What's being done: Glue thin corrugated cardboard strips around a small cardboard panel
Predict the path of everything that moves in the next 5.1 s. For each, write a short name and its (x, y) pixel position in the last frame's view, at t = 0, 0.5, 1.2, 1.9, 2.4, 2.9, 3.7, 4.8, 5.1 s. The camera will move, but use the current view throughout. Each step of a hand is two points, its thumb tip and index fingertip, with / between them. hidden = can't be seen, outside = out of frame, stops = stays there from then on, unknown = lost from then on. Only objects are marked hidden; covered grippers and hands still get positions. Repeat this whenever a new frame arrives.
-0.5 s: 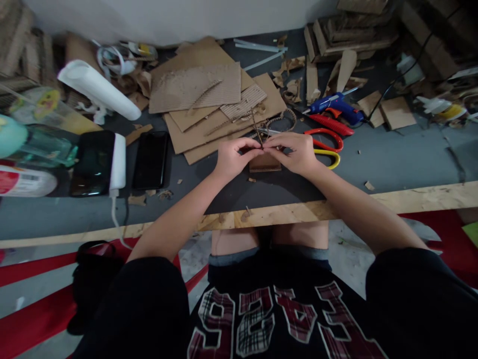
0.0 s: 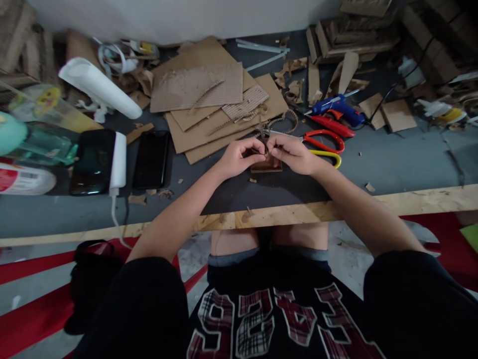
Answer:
thin corrugated cardboard strip: (267, 153) (268, 162) (261, 148) (269, 151) (272, 158) (264, 154) (260, 141) (271, 157) (270, 156)
left hand: (269, 159)/(263, 156) (269, 168)/(261, 164) (270, 160)/(264, 144) (269, 155)/(270, 152) (272, 160)/(272, 158) (271, 162)/(267, 154) (261, 150)/(261, 151) (270, 160)/(270, 162) (269, 159)/(268, 163)
right hand: (270, 151)/(271, 155) (277, 157)/(289, 162) (268, 148)/(265, 148) (275, 148)/(276, 156) (283, 156)/(290, 165) (278, 152)/(283, 159) (267, 149)/(265, 145) (281, 151)/(285, 159) (286, 151)/(290, 156)

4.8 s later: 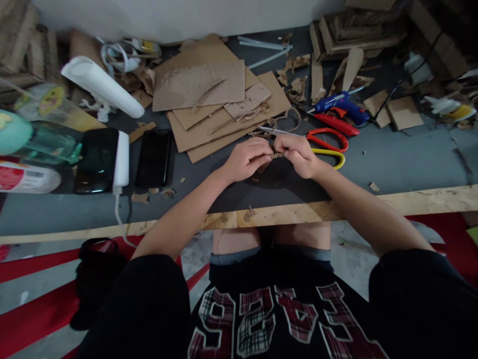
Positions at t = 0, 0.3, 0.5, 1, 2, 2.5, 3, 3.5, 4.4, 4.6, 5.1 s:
thin corrugated cardboard strip: (273, 156) (273, 154) (267, 152) (256, 137) (264, 148) (264, 146) (271, 149) (269, 154) (261, 146) stops
peeled brown paper strip: hidden (287, 152) (292, 149) (316, 131) hidden hidden hidden hidden hidden hidden hidden
left hand: (273, 159)/(272, 161) (272, 158)/(271, 162) (270, 156)/(269, 160) (257, 141)/(258, 150) (254, 153)/(256, 146) (259, 154)/(253, 150) (259, 158)/(254, 145) (260, 151)/(261, 141) (252, 154)/(247, 146) (253, 152)/(253, 144) (253, 151)/(253, 148)
right hand: (284, 149)/(288, 158) (289, 150)/(293, 155) (296, 141)/(299, 153) (324, 111)/(305, 135) (278, 152)/(274, 145) (275, 149)/(279, 147) (271, 160)/(269, 149) (268, 165)/(273, 161) (273, 149)/(273, 150) (274, 149)/(272, 149) (273, 149)/(269, 142)

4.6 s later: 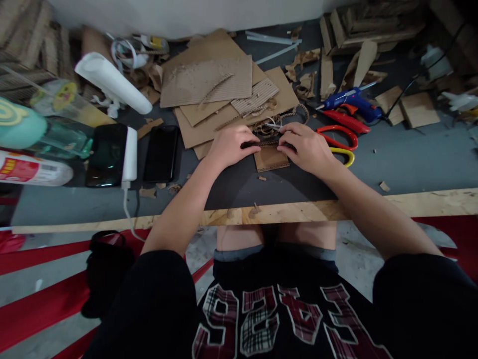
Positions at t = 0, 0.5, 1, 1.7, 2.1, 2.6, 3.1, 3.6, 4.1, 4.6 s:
left hand: (259, 149)/(259, 141) (259, 148)/(259, 145) (267, 149)/(267, 144) (270, 145)/(269, 135) (270, 144)/(267, 137) (275, 154)/(273, 141) (269, 141)/(268, 132) stops
right hand: (280, 146)/(279, 146) (280, 146)/(276, 140) (275, 147)/(273, 142) (281, 143)/(274, 135) (280, 145)/(272, 136) (278, 151)/(271, 143) (284, 140)/(275, 127) (287, 141)/(275, 131) (287, 139)/(284, 134) (288, 142)/(285, 139)

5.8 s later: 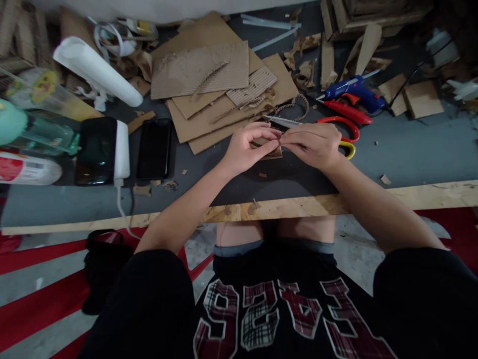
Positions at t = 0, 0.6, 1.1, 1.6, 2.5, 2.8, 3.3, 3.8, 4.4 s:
thin corrugated cardboard strip: (279, 141) (274, 126) (272, 125) (261, 119) (252, 113) (252, 113) (244, 124) (256, 120) (252, 122)
red and yellow scissors: (341, 135) (316, 132) (318, 147) (321, 155) (314, 143) (312, 138) (296, 162) (303, 161) (302, 161)
left hand: (283, 142)/(278, 144) (271, 131)/(268, 136) (265, 131)/(265, 136) (259, 117)/(259, 129) (250, 115)/(250, 122) (250, 115)/(251, 123) (250, 117)/(250, 124) stops
right hand: (281, 143)/(277, 145) (331, 127)/(334, 123) (331, 168)/(341, 159) (331, 159)/(318, 179) unknown

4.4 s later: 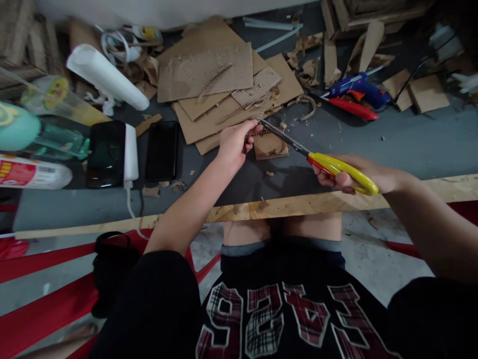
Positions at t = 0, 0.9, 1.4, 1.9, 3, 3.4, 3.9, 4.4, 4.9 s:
thin corrugated cardboard strip: (258, 122) (270, 129) (267, 127) (268, 129) (250, 120) (256, 127) (270, 130) stops
red and yellow scissors: (311, 158) (309, 155) (310, 155) (310, 156) (318, 119) (343, 137) (355, 131) stops
short corrugated strip offcut: hidden hidden hidden (280, 112) (254, 80) stops
left hand: (257, 120)/(256, 126) (268, 129)/(268, 134) (266, 127)/(267, 131) (267, 129)/(269, 135) (250, 110)/(252, 117) (259, 124)/(259, 126) (260, 127)/(259, 129) (262, 126)/(261, 127) (266, 136)/(268, 135)
right hand: (338, 180)/(320, 178) (332, 177)/(313, 175) (345, 176)/(315, 176) (324, 184)/(314, 178) (312, 140)/(332, 140) (346, 142)/(354, 133) (289, 141)/(287, 145) (291, 118)/(283, 109) (368, 78)/(373, 70)

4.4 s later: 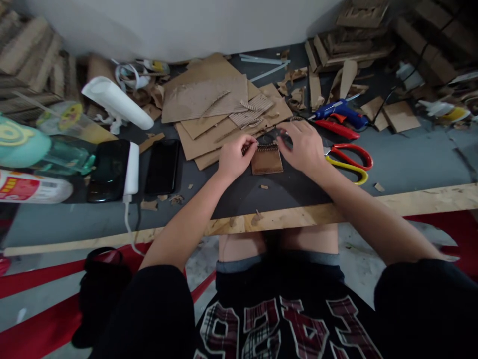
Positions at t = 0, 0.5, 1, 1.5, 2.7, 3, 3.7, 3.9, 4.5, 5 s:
thin corrugated cardboard strip: (265, 146) (267, 146) (262, 148) (256, 161) (263, 173) (262, 173) (260, 172) stops
small cardboard panel: (267, 161) (267, 161) (267, 161) (277, 159) (277, 155) stops
blue hot glue gun: (338, 110) (338, 110) (349, 81) (314, 88) (288, 118) (286, 121) (283, 129) stops
left hand: (256, 144)/(256, 143) (261, 152)/(263, 150) (266, 158)/(257, 144) (268, 169)/(254, 169) (259, 171)/(275, 160) (254, 170)/(277, 165) (266, 172)/(275, 163) (267, 172)/(275, 162) stops
right hand: (282, 137)/(275, 129) (348, 104)/(351, 97) (346, 93)/(369, 91) (312, 106)/(323, 87) (290, 131)/(293, 114) (288, 132)/(289, 115) (286, 135)/(281, 123) stops

